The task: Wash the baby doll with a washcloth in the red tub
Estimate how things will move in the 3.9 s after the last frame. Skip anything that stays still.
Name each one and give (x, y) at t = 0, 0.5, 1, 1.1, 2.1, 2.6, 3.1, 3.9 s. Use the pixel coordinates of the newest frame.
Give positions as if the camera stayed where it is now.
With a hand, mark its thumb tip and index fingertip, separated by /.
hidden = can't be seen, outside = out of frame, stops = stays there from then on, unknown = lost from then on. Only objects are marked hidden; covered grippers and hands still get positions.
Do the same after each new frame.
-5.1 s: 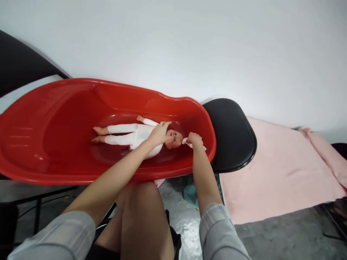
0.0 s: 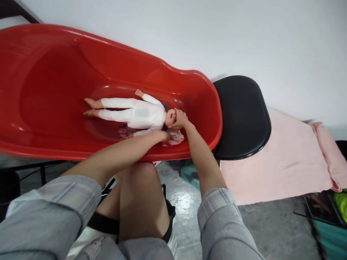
small white washcloth: (175, 137) (166, 120) (156, 99) (158, 98) (167, 115) (163, 112) (158, 110) hidden

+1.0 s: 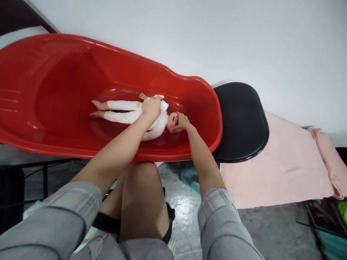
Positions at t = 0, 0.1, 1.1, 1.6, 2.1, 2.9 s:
small white washcloth: (159, 103) (162, 101) (169, 118) (165, 116) (161, 113) hidden
left hand: (159, 112)/(157, 103) (162, 111)/(160, 103) (167, 124)/(167, 120) unknown

